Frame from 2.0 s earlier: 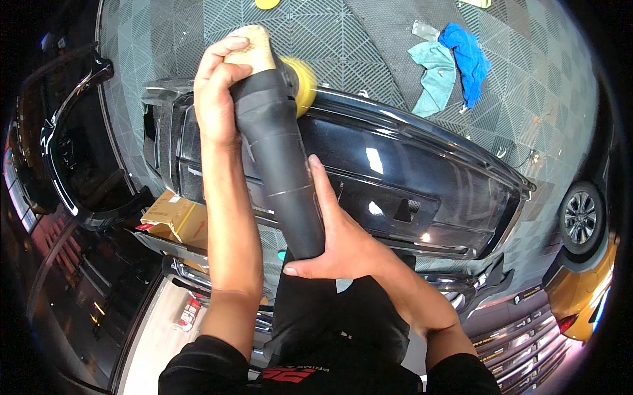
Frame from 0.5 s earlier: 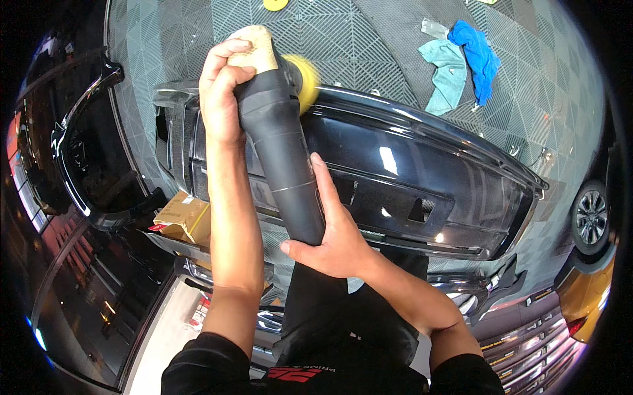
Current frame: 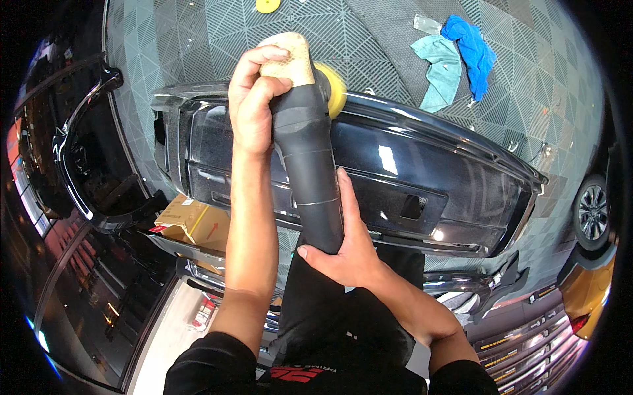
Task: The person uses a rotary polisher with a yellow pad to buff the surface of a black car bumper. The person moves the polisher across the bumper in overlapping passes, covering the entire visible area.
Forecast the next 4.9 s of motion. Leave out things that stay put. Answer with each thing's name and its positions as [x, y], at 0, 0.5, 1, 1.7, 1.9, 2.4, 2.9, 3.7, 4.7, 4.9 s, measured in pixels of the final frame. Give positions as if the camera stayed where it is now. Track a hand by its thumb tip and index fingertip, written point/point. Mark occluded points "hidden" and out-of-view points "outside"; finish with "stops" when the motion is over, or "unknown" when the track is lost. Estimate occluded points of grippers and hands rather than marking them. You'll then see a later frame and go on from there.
black rotary polisher with yellow pad: [305, 143] [344, 142] [282, 139] [304, 144] [336, 145] [352, 149] [247, 136] [339, 145] [370, 153] [434, 171]
left hand: [281, 84]/[284, 55] [334, 82]/[338, 56] [260, 82]/[265, 53] [284, 85]/[290, 55] [325, 86]/[334, 54] [354, 87]/[362, 65] [219, 81]/[225, 54] [323, 81]/[331, 47] [356, 89]/[358, 58] [442, 119]/[450, 96]
right hand: [302, 249]/[340, 170] [323, 257]/[373, 180] [284, 254]/[325, 170] [293, 256]/[338, 178] [313, 261]/[362, 186] [316, 258]/[370, 193] [257, 239]/[289, 160] [321, 262]/[360, 187] [354, 261]/[391, 189] [395, 270]/[431, 205]

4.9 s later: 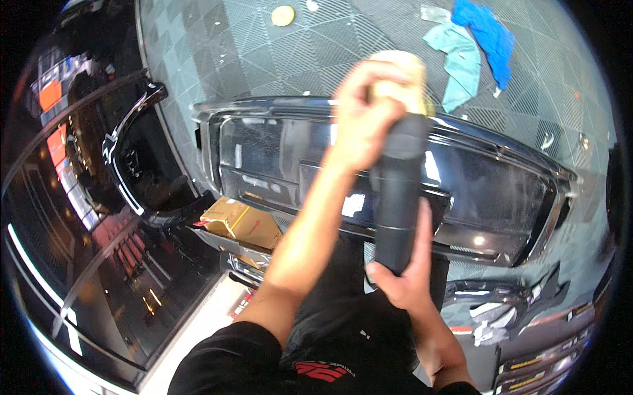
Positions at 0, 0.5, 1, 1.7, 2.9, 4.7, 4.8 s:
black rotary polisher with yellow pad: [402, 163] [438, 183] [295, 148] [371, 160] [348, 156] [319, 155] [319, 155]
left hand: [397, 107]/[403, 81] [466, 129]/[467, 110] [266, 109]/[264, 81] [357, 110]/[359, 81] [333, 114]/[329, 80] [300, 119]/[294, 88] [299, 119]/[293, 87]
right hand: [370, 264]/[419, 201] [391, 265]/[448, 219] [303, 243]/[336, 179] [363, 290]/[401, 207] [345, 274]/[381, 199] [334, 274]/[362, 196] [333, 274]/[361, 196]

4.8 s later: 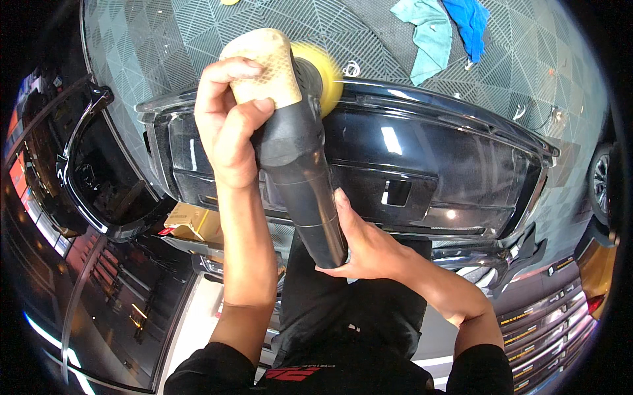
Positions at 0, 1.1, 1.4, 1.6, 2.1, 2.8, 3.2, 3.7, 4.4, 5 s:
black rotary polisher with yellow pad: [293, 148] [341, 147] [321, 144] [303, 144] [325, 145] [438, 174] [313, 141] [338, 145] [520, 183] [433, 150]
left hand: [265, 106]/[255, 63] [336, 105]/[332, 57] [304, 102]/[295, 56] [280, 102]/[267, 58] [311, 102]/[302, 60] [470, 116]/[476, 96] [287, 82]/[283, 43] [320, 79]/[318, 38] [553, 141]/[557, 129] [429, 80]/[428, 48]
right hand: [322, 275]/[343, 187] [340, 267]/[371, 186] [331, 261]/[348, 187] [325, 260]/[339, 183] [337, 265]/[362, 183] [392, 273]/[447, 199] [340, 277]/[360, 181] [350, 292]/[376, 183] [465, 270]/[504, 207] [403, 269]/[443, 188]

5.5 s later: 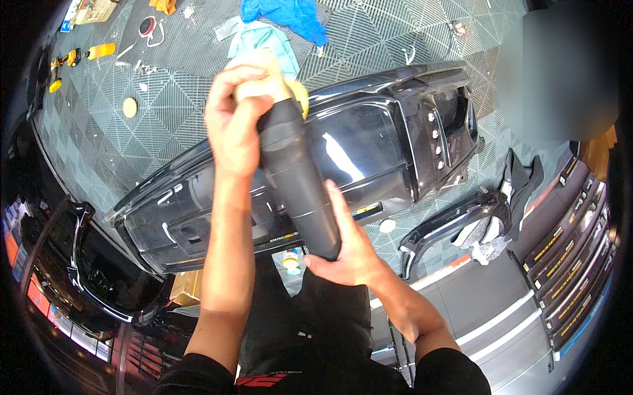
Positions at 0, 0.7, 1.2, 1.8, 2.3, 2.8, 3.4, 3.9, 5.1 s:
black rotary polisher with yellow pad: [287, 150] [428, 126] [319, 145] [209, 187] [368, 126] [438, 129] [389, 135] [307, 155] [322, 156]
left hand: [260, 104]/[257, 74] [438, 66]/[434, 52] [302, 88]/[299, 66] [176, 159]/[163, 136] [365, 74]/[358, 44] [457, 75]/[453, 62] [397, 75]/[393, 57] [292, 113]/[285, 85] [312, 115]/[303, 87]
right hand: [308, 257]/[330, 179] [403, 214]/[433, 154] [325, 246]/[356, 171] [264, 268]/[260, 198] [360, 229]/[392, 163] [425, 211]/[436, 168] [370, 233]/[406, 176] [317, 257]/[347, 189] [362, 186]/[290, 190]

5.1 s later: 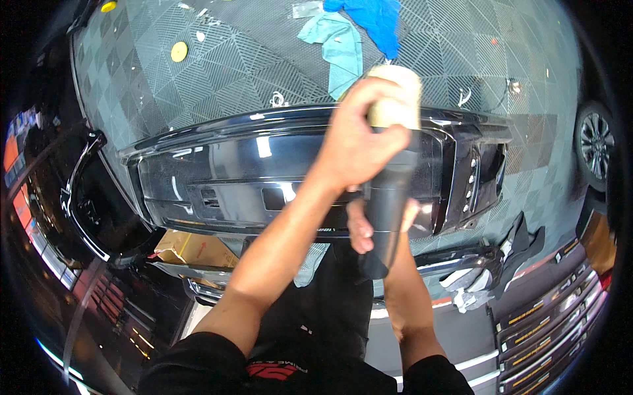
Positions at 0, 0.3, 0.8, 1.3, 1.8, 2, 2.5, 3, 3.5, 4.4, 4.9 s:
black rotary polisher with yellow pad: [393, 170] [308, 175] [416, 267] [417, 266] [400, 270] [363, 277] [269, 282] [205, 282] [148, 320] [393, 323] [375, 314]
left hand: [398, 130]/[401, 101] [268, 152]/[271, 100] [409, 155]/[413, 99] [395, 157]/[400, 103] [363, 164]/[368, 150] [308, 183]/[318, 187] [252, 219]/[270, 218] [202, 246]/[217, 239] [102, 321]/[136, 292] [267, 329]/[269, 327] [223, 287]/[224, 279]
right hand: [415, 208]/[347, 190] [344, 222]/[286, 215] [423, 321]/[378, 291] [425, 320]/[381, 291] [416, 323]/[362, 297] [389, 331]/[333, 308] [285, 333]/[269, 316] [193, 332]/[207, 306] [196, 346]/[182, 319] [393, 323]/[382, 314] [388, 322]/[376, 314]

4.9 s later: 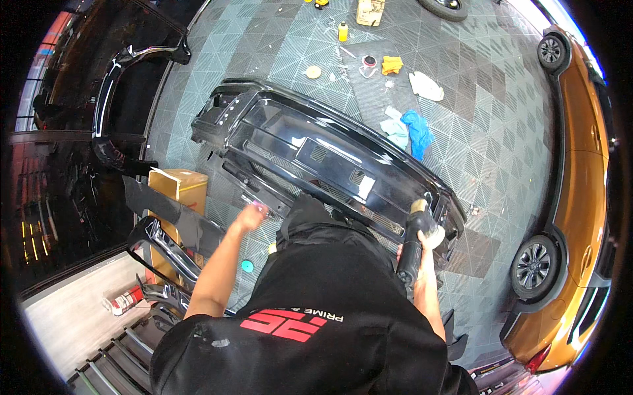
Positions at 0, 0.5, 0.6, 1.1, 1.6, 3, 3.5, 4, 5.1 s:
black rotary polisher with yellow pad: [415, 235] [380, 191] [363, 181] [321, 142] [315, 137] [342, 136] [341, 135] [340, 136] [327, 127]
left hand: [271, 215]/[271, 212] [353, 139]/[357, 140] [348, 133]/[357, 137] [313, 91]/[319, 92] [321, 83]/[328, 93] [355, 74]/[355, 82] [352, 78]/[353, 84] [352, 79]/[351, 85] [360, 116]/[358, 102]
right hand: [426, 232]/[409, 244] [380, 201]/[375, 201] [365, 189]/[359, 196] [323, 117]/[307, 137] [326, 114]/[304, 122] [328, 195]/[358, 151] [325, 203]/[356, 151] [328, 192]/[352, 155] [283, 147]/[299, 150]

